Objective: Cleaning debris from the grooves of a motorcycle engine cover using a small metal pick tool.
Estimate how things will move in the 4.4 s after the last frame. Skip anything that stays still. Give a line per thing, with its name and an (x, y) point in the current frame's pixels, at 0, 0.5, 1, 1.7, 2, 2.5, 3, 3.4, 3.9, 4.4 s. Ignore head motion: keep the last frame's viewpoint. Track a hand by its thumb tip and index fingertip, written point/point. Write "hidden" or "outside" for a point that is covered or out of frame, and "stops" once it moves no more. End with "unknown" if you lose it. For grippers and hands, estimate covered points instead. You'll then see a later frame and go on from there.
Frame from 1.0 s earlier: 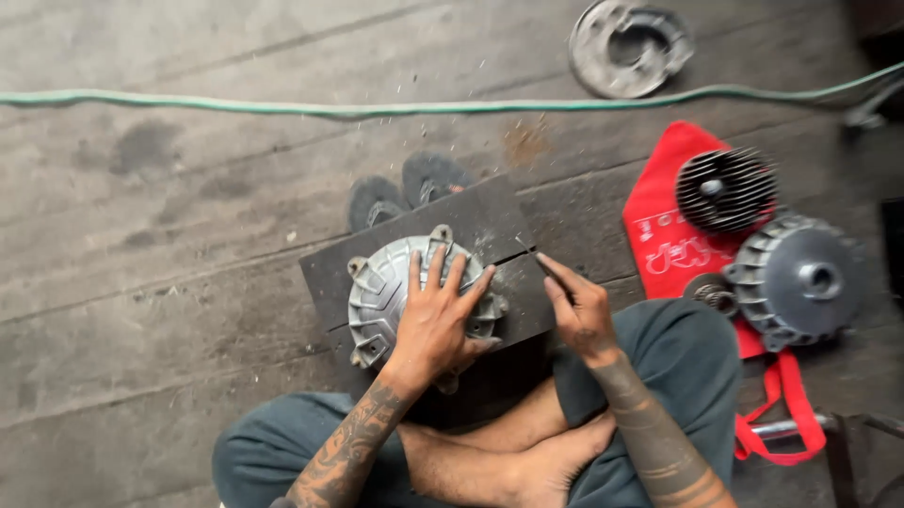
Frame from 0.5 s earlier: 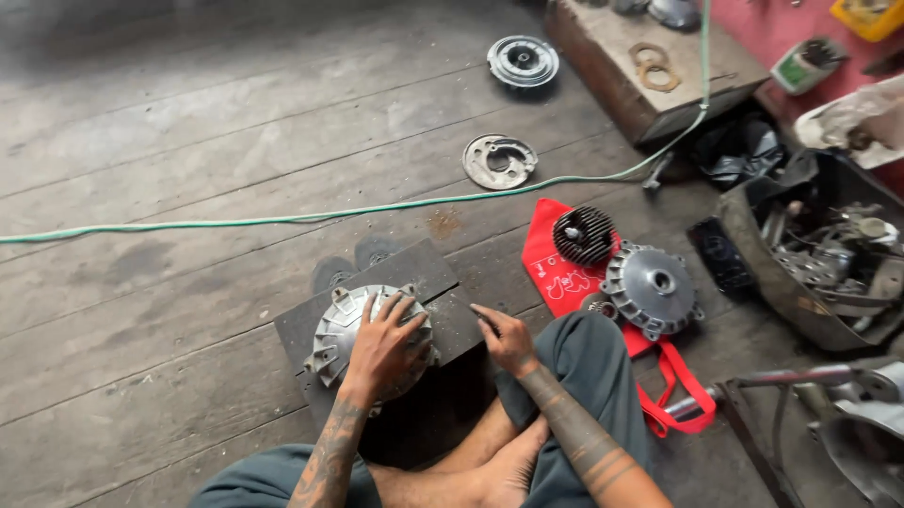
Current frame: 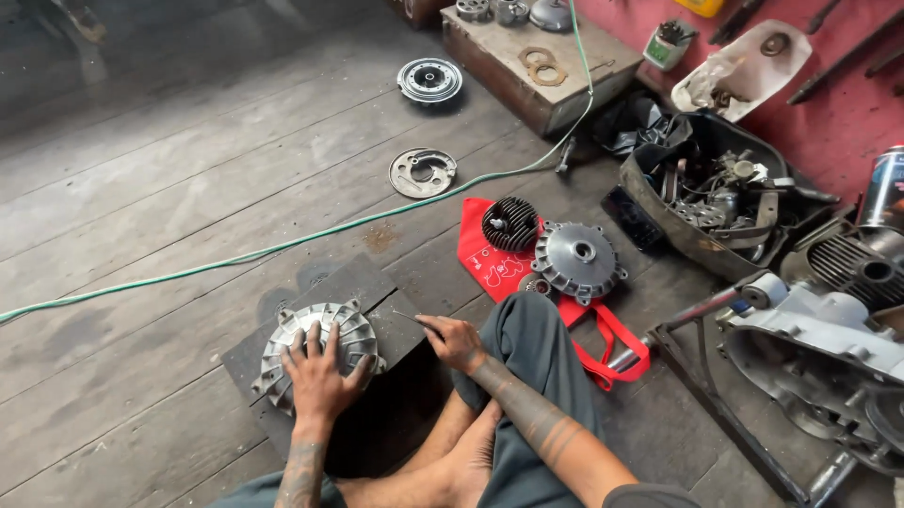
ribbed silver round engine cover: (321, 358) (327, 356) (323, 352) (312, 348) (314, 351) (304, 348) (316, 342) (319, 338) (315, 338) (310, 336)
small metal pick tool: (414, 319) (420, 316) (415, 318) (413, 307) (422, 308) (406, 324) (388, 323) (376, 329) stops
left hand: (373, 360)/(335, 322) (350, 374)/(336, 327) (378, 368)/(335, 327) (378, 378)/(353, 335) (357, 363)/(331, 333) (375, 361)/(356, 331) (370, 357)/(337, 321) (375, 356)/(339, 316) (372, 347)/(337, 316) (373, 358)/(358, 313)
right hand: (428, 332)/(418, 316) (433, 329)/(423, 313) (431, 334)/(419, 315) (422, 320)/(410, 307) (432, 319)/(420, 309) (419, 329)/(404, 325) (408, 342)/(391, 323) (397, 345)/(377, 327) stops

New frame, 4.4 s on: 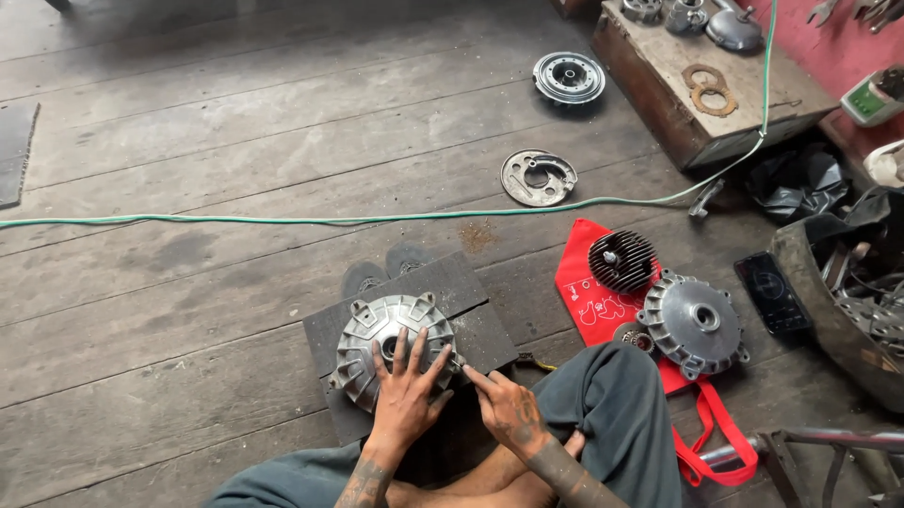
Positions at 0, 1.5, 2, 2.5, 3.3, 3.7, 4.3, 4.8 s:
ribbed silver round engine cover: (394, 351) (397, 366) (396, 383) (390, 385) (393, 386) (394, 382) (393, 390) (394, 392)
small metal pick tool: (463, 367) (465, 380) (463, 394) (456, 407) (451, 405) (470, 405) (459, 401) (458, 398)
left hand: (448, 394)/(450, 344) (448, 409)/(450, 359) (446, 425)/(446, 373) (444, 430)/(431, 379) (444, 423)/(431, 381) (442, 423)/(421, 374) stops
right hand: (483, 391)/(465, 366) (479, 406)/(470, 381) (477, 416)/(468, 395) (471, 431)/(461, 410) (472, 429)/(459, 411) (492, 422)/(476, 408) (489, 421)/(465, 397) (484, 419)/(464, 397)

